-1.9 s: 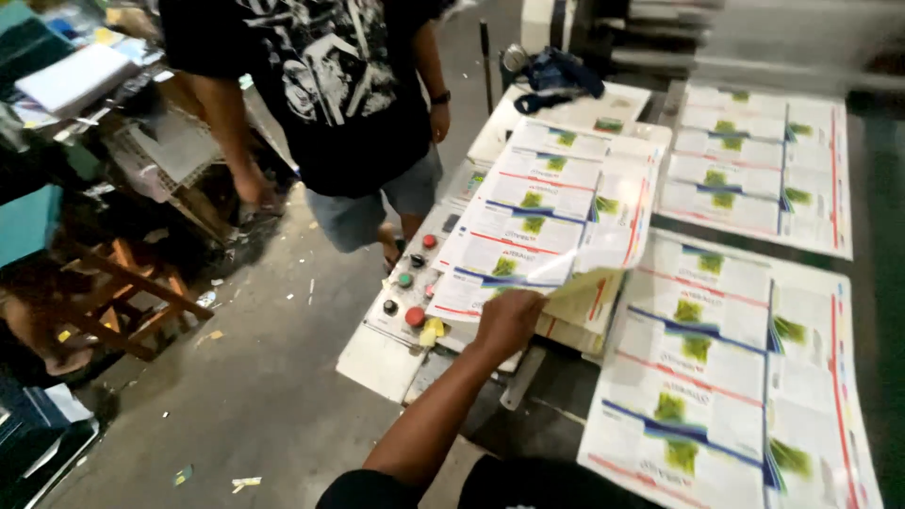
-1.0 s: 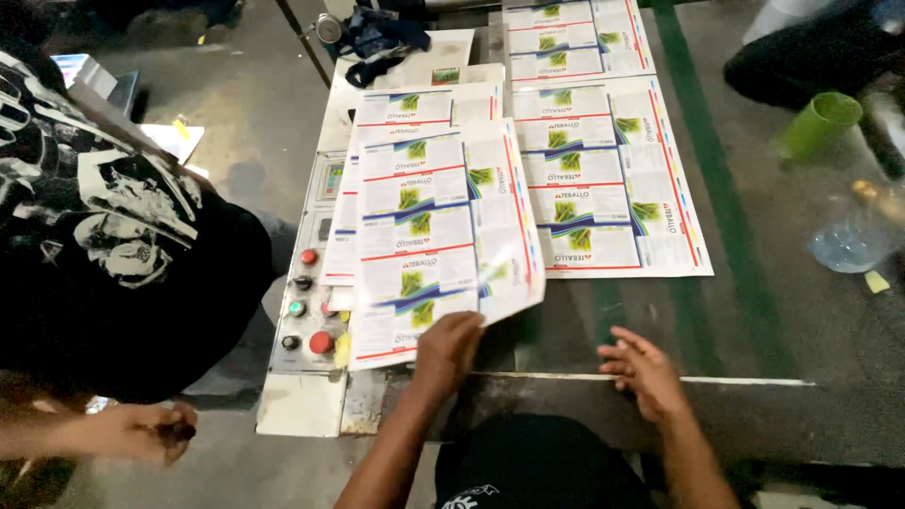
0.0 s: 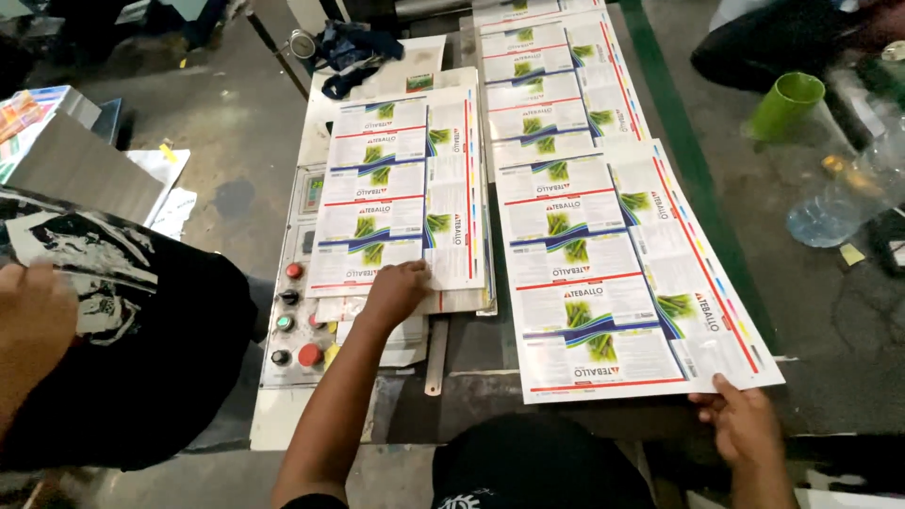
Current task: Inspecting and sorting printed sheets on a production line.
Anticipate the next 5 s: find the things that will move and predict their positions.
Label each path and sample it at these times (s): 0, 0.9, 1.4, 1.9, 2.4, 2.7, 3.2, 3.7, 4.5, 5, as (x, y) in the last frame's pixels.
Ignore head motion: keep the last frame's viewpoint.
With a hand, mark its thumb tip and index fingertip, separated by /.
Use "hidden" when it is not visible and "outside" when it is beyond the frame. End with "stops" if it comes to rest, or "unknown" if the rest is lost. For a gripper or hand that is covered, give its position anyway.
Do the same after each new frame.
printed label sheet: (622, 269) (551, 106) (551, 106) (551, 106) (551, 106) (551, 106) (551, 106) (551, 106) hidden hidden
printed label sheet: (403, 191) (380, 236) (438, 302) (591, 276) (608, 278) (603, 260) (525, 84) stops
printed label sheet: hidden hidden (376, 147) (389, 193) (397, 190) (400, 211) (384, 209) (417, 249) (568, 238) (584, 253)
printed label sheet: hidden hidden hidden hidden hidden hidden hidden hidden (410, 270) (395, 240)
left hand: (424, 290)/(422, 275) (422, 309)/(421, 303) (531, 364)/(529, 346) (437, 294)/(427, 274) (402, 255)/(402, 259) (412, 279)/(413, 279) (383, 266)/(379, 271) (486, 316)/(487, 302) (461, 318)/(437, 287) (440, 352)/(420, 296)
right hand: (716, 377)/(712, 366) (649, 322)/(648, 311) (578, 349)/(570, 343) (700, 366)/(696, 356) (714, 392)/(710, 381) (686, 371)/(682, 360) (661, 339)/(660, 324) (550, 335)/(539, 322) (707, 343)/(710, 325) (702, 364)/(704, 350)

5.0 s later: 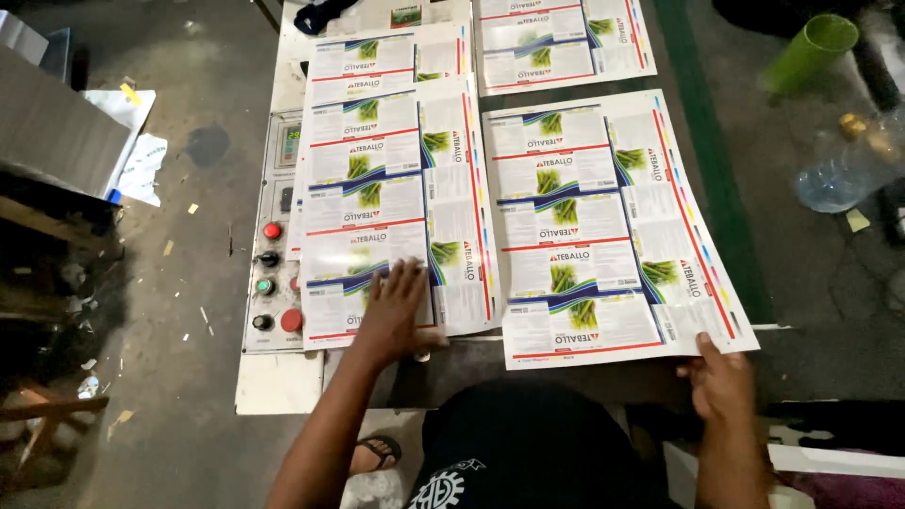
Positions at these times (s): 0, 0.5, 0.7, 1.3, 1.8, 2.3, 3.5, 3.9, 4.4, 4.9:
printed label sheet: (611, 229) (593, 163) (583, 113) (583, 113) (583, 113) (583, 113) hidden hidden hidden hidden
printed label sheet: (399, 212) (376, 204) (389, 222) (542, 231) (627, 235) (613, 218) (624, 6) stops
printed label sheet: (389, 59) (389, 59) (389, 59) (389, 59) (396, 144) (406, 146) (521, 223) (629, 227) (630, 238) (596, 183)
printed label sheet: hidden hidden hidden hidden hidden hidden (391, 199) (416, 176) (402, 148) (398, 162)
left hand: (437, 321)/(416, 262) (392, 298)/(392, 284) (425, 316)/(429, 298) (452, 270)/(446, 243) (413, 245)/(415, 240) (397, 230)/(393, 235) (482, 311)/(483, 296) (429, 302)/(428, 276) (367, 236)/(363, 236) (383, 245)/(380, 243)
right hand: (701, 335)/(704, 321) (667, 262)/(660, 261) (630, 297)/(626, 284) (644, 321)/(639, 313) (715, 349)/(714, 336) (681, 330)/(678, 321) (618, 315)/(609, 310) (722, 340)/(721, 325) (719, 358)/(716, 345) (670, 278)/(663, 273)

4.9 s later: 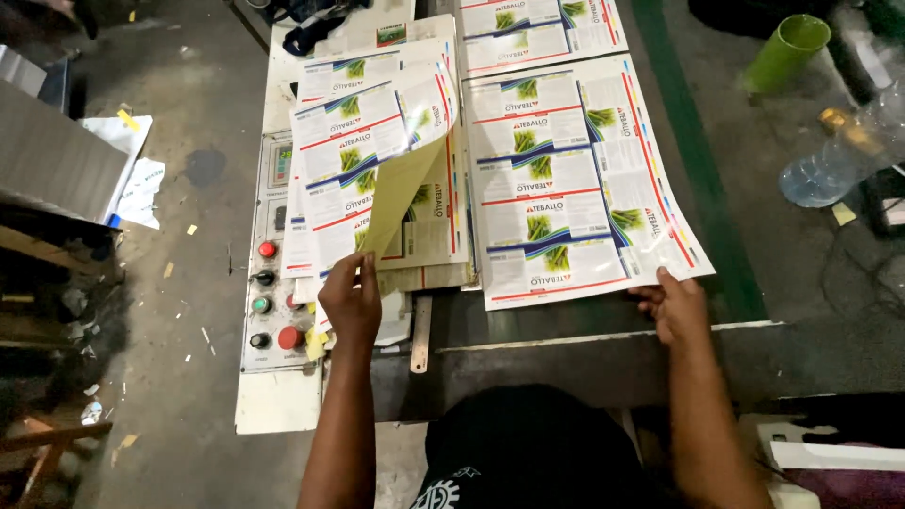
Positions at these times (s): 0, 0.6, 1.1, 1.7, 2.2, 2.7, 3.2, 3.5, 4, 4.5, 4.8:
printed label sheet: (575, 184) (535, 43) (535, 43) (535, 43) (535, 43) (535, 43) (535, 43) (535, 43) hidden hidden hidden
printed label sheet: (373, 177) (460, 244) (595, 233) (613, 242) (568, 198) (498, 47) stops
printed label sheet: hidden (361, 147) (371, 161) (375, 160) (367, 172) (427, 252) (547, 244) (601, 257) (590, 242) (578, 210) (563, 167)
printed label sheet: hidden hidden hidden hidden hidden (280, 170) (280, 170) (314, 194) (324, 175) (347, 205) (340, 221)
left hand: (369, 258)/(367, 256) (520, 346)/(519, 328) (422, 279)/(411, 249) (397, 257)/(396, 257) (388, 250)/(385, 249) (519, 353)/(518, 338) (428, 268)/(418, 255) (412, 269)/(402, 258) (380, 235)/(377, 235) (395, 272)/(392, 269) (395, 284)/(394, 275)
right hand: (662, 273)/(655, 268) (546, 327)/(539, 322) (680, 331)/(673, 325) (697, 357)/(694, 342) (639, 284)/(633, 279) (561, 335)/(552, 324) (650, 324)/(648, 314) (698, 344)/(701, 329) (681, 343)/(681, 331) (660, 295)/(657, 285) (646, 255)/(638, 253)

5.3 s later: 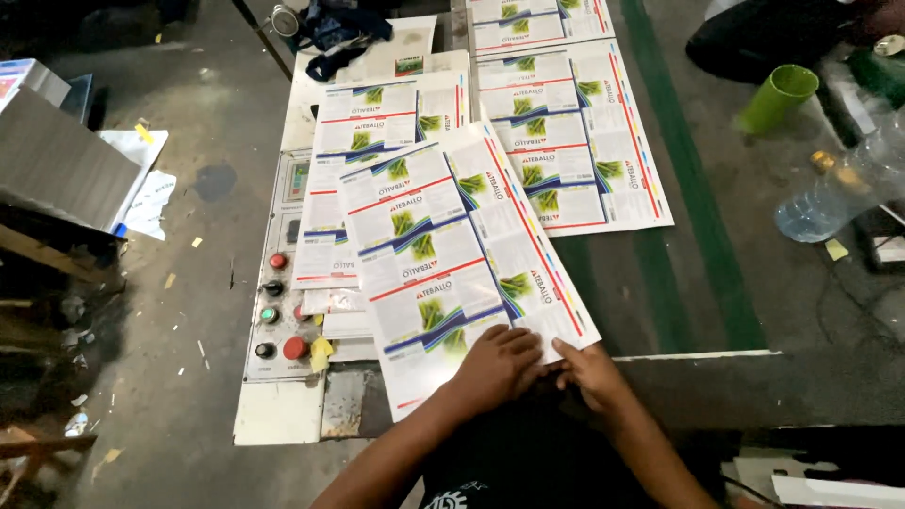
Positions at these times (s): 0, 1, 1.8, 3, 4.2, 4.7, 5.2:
printed label sheet: (462, 269) (609, 266) (580, 175) (580, 175) (580, 175) hidden hidden
printed label sheet: (375, 144) (388, 168) (448, 256) (612, 268) (577, 69) stops
printed label sheet: hidden hidden (382, 133) (394, 174) (465, 265) (566, 254) (617, 262)
printed label sheet: hidden hidden hidden hidden (381, 158) (381, 158) (398, 175)
left hand: (531, 366)/(531, 350) (402, 246)/(399, 251) (517, 351)/(516, 339) (408, 250)/(408, 254) (552, 370)/(546, 357) (438, 286)/(431, 258) (411, 251)/(408, 254)
right hand: (557, 344)/(549, 336) (693, 375)/(693, 363) (572, 353)/(564, 338) (701, 382)/(698, 372) (562, 349)/(554, 342) (659, 353)/(652, 346) (703, 381)/(697, 369)

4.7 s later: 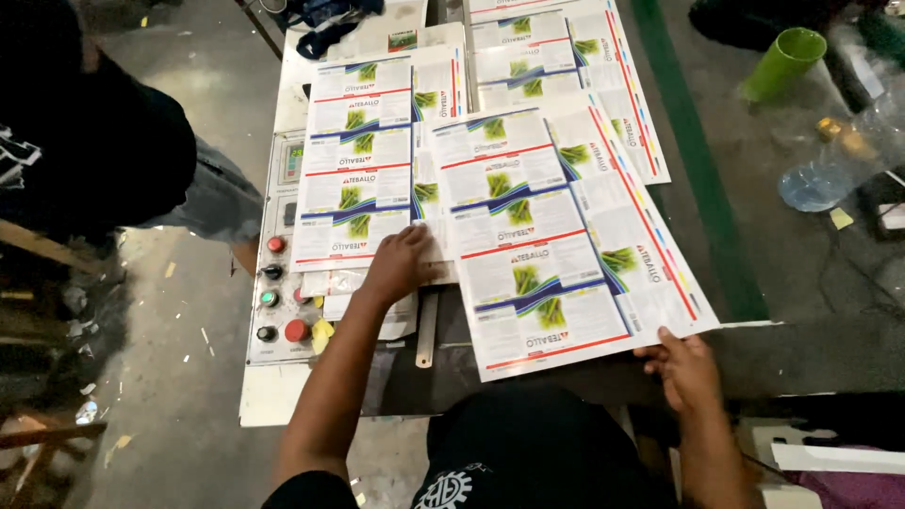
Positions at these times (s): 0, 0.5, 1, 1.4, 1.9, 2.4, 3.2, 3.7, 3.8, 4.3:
printed label sheet: (566, 236) (618, 243) (603, 225) outside stops
printed label sheet: (375, 156) (389, 159) (397, 181) (400, 202) (461, 251) (569, 239) (600, 242) (588, 178) stops
printed label sheet: hidden hidden hidden hidden (389, 143) (389, 143) (395, 160) (386, 156) (386, 151) (347, 147)
left hand: (438, 271)/(429, 243) (409, 236)/(406, 239) (416, 256)/(413, 256) (433, 290)/(432, 283) (544, 350)/(539, 337) (429, 269)/(423, 249) (389, 229)/(384, 236) (378, 228)/(378, 230) (377, 226)/(374, 228) (341, 196)/(343, 195)
right hand: (662, 331)/(655, 325) (706, 359)/(701, 346) (679, 334)/(672, 324) (661, 311)/(661, 298) (562, 336)/(553, 333) (659, 345)/(653, 338) (693, 354)/(689, 346) (669, 299)/(671, 289) (667, 314)/(674, 302) (593, 308)/(587, 292)

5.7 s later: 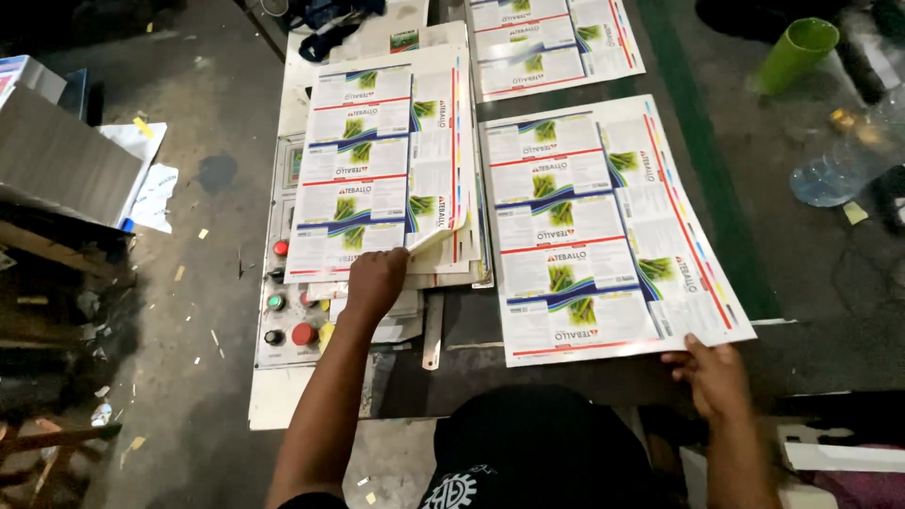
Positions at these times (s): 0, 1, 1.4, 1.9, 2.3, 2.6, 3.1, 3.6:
printed label sheet: (608, 230) (560, 36) stops
printed label sheet: (382, 167) (446, 257) (556, 233) (620, 249) (605, 226) (594, 186) (551, 135) (551, 135)
printed label sheet: hidden (323, 163) (323, 163) (377, 168) (390, 171) (389, 197) (438, 276) (549, 252)
left hand: (402, 259)/(403, 260) (533, 338)/(529, 324) (430, 270)/(421, 243) (406, 267)/(406, 260) (401, 250)/(399, 248) (401, 261)/(398, 254) (533, 344)/(528, 332) (433, 275)/(426, 248)
right hand: (689, 337)/(686, 327) (554, 318)/(546, 320) (658, 323)/(653, 316) (717, 355)/(715, 344) (681, 328)/(677, 319) (661, 275)/(653, 270) (549, 331)/(539, 325) (653, 324)/(647, 315)

